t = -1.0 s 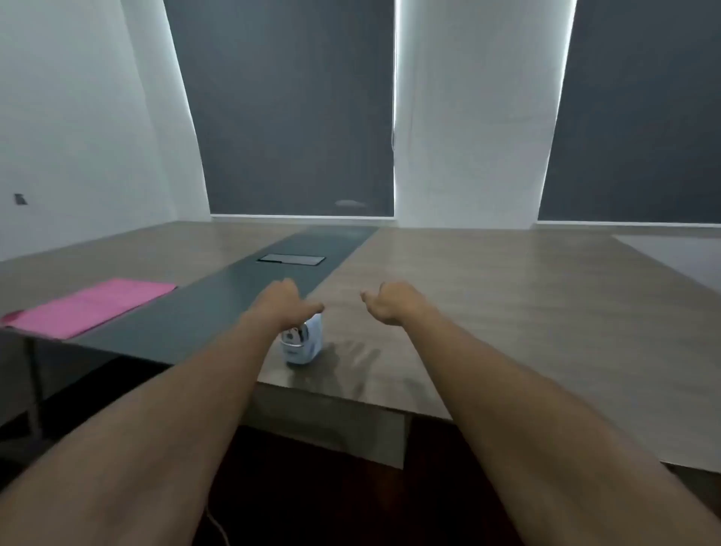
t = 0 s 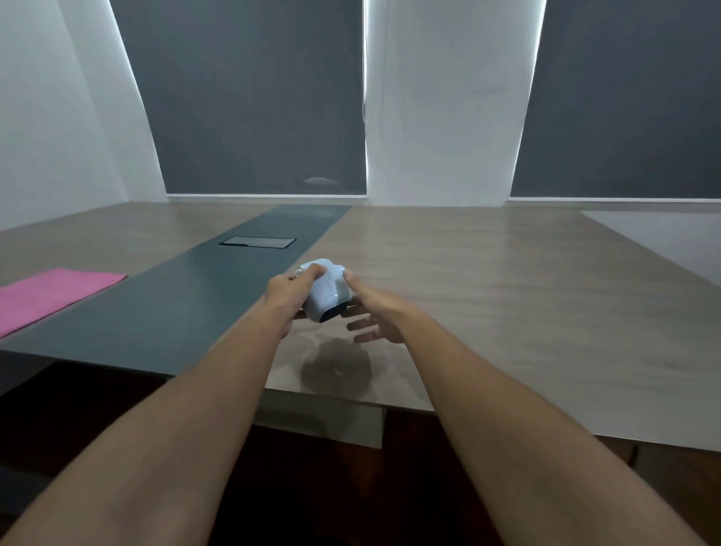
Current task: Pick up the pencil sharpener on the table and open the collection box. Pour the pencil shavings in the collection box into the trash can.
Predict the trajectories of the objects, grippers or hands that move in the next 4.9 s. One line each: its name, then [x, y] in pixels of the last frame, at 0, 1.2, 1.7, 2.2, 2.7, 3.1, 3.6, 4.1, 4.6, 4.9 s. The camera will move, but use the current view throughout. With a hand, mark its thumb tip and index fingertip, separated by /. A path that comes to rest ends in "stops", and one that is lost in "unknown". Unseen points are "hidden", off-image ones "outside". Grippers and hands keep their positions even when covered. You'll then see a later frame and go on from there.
light blue pencil sharpener: [323, 289] [413, 300] [419, 314] [433, 338] stops
translucent shavings collection box: [341, 294] [457, 301] [486, 302] [716, 366] outside outside outside outside outside outside
left hand: [323, 270]/[316, 279] [419, 289]/[397, 279] [432, 291]/[398, 277] [640, 298]/[625, 326] outside outside unknown
right hand: [345, 269]/[339, 305] [470, 290]/[471, 296] [497, 292]/[502, 293] outside outside outside outside outside outside outside

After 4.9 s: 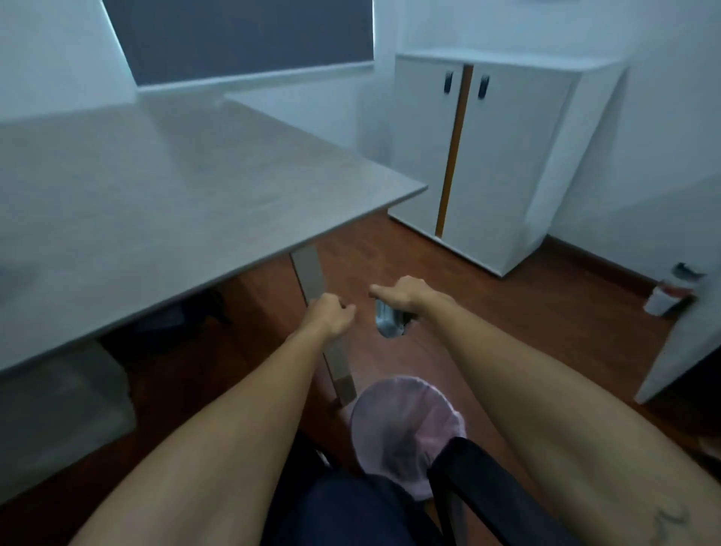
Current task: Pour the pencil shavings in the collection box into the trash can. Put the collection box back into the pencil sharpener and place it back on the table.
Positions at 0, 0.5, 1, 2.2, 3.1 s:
translucent shavings collection box: [390, 319] [250, 200] outside outside hidden
left hand: [353, 304]/[346, 311] [158, 187]/[166, 202] outside outside outside
right hand: [367, 289]/[394, 305] [217, 161]/[244, 193] outside/[11, 196] outside outside

